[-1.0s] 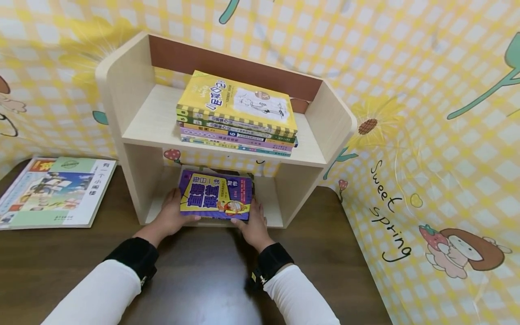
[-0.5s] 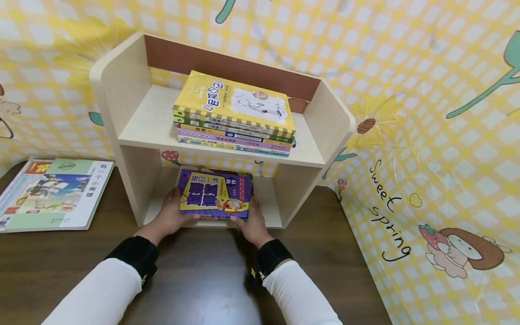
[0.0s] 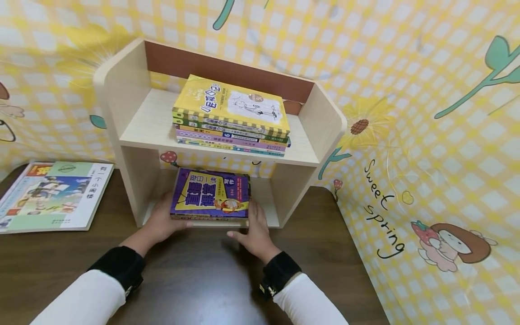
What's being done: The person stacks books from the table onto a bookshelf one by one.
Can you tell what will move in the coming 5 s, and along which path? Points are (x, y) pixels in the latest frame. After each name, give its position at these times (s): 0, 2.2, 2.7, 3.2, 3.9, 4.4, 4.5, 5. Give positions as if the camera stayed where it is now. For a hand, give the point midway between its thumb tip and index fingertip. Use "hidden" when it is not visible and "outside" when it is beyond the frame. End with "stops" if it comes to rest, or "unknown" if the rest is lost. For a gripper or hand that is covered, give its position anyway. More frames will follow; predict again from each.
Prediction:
mint green and white book: (58, 196) hidden hidden (50, 228) (75, 250) (174, 263) (182, 261) (199, 256)
right hand: (233, 214) (245, 293) (240, 294) (235, 290) (215, 262) (213, 252) (214, 253) (219, 254)

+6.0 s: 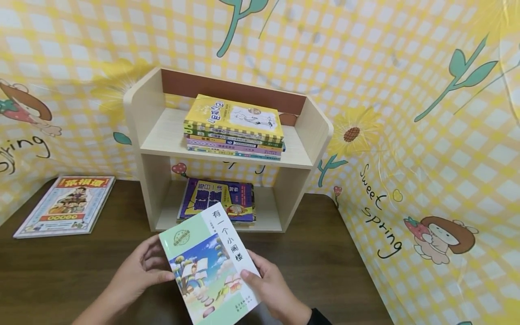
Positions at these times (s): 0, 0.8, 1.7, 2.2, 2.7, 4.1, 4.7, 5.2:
mint green and white book: (210, 263) (213, 281) (208, 254) (209, 236) (210, 229) (216, 224) (216, 212) (218, 203)
left hand: (164, 251) (170, 271) (163, 256) (165, 243) (168, 234) (184, 224) (188, 212) (189, 204)
right hand: (233, 258) (233, 264) (245, 228) (246, 227) (238, 233) (235, 227) (237, 219) (237, 212)

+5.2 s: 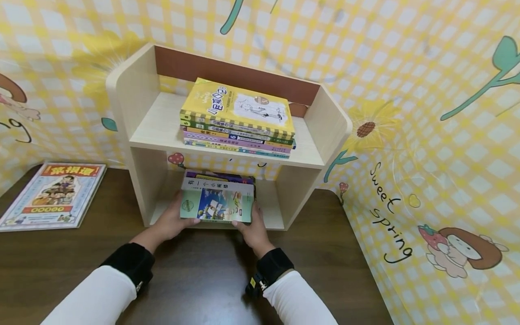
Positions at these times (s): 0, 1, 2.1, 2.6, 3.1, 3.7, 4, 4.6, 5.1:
light blue book with red and yellow title banner: (55, 195) (55, 195) (55, 195) (55, 195) (55, 195) (56, 194) (57, 194) (47, 196) (37, 208)
left hand: (186, 201) (188, 197) (181, 200) (176, 206) (100, 236) (20, 224) (11, 222) outside (1, 234)
right hand: (237, 210) (236, 205) (239, 205) (238, 209) (238, 260) (235, 300) stops

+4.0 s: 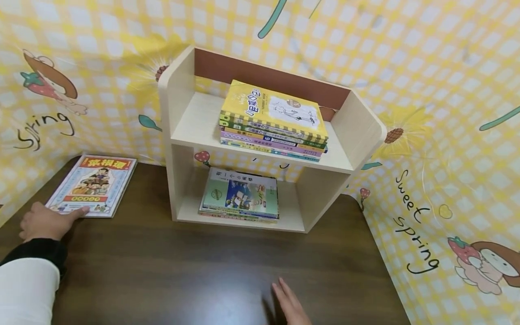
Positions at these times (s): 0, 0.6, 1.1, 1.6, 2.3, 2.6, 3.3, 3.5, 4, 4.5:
light blue book with red and yellow title banner: (93, 185) (85, 187) (76, 198) (80, 214) (171, 251) (206, 250) (237, 239) (233, 246) (244, 268) (247, 274)
left hand: (55, 209) (45, 210) (47, 220) (45, 247) (133, 289) (172, 282) (208, 266) (200, 256) (187, 229) (206, 245)
right hand: (259, 297) (262, 297) (259, 299) (255, 299) (239, 268) (239, 256) (258, 244) (258, 244) (270, 252) (273, 252)

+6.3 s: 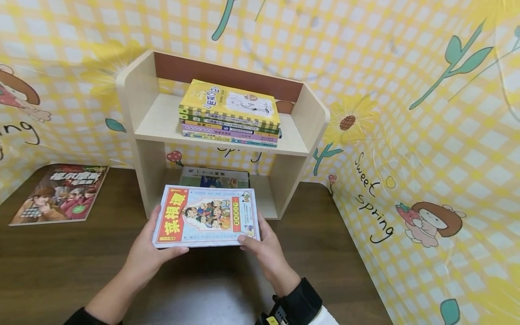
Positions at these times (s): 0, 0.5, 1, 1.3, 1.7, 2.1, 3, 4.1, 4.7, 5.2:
light blue book with red and yellow title banner: (207, 216) (209, 215) (211, 213) (212, 209) (213, 199) (214, 192) (215, 183) stops
left hand: (167, 223) (174, 220) (180, 216) (184, 214) (187, 207) (189, 201) (190, 191) (191, 188) (159, 211) (92, 205)
right hand: (239, 220) (235, 221) (235, 220) (235, 218) (236, 211) (234, 204) (233, 194) (233, 192) (238, 217) (226, 248)

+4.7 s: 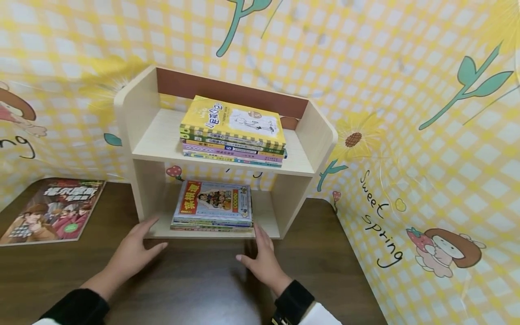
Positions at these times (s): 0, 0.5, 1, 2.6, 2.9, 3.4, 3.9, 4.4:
dark red Sherlock Holmes book: (54, 210) (54, 210) hidden hidden hidden (47, 244) (116, 249) (192, 255)
left hand: (156, 229) (85, 223) unknown
right hand: (239, 237) (226, 272) (214, 289) (220, 289) (220, 293) (234, 284) (231, 265) (221, 258)

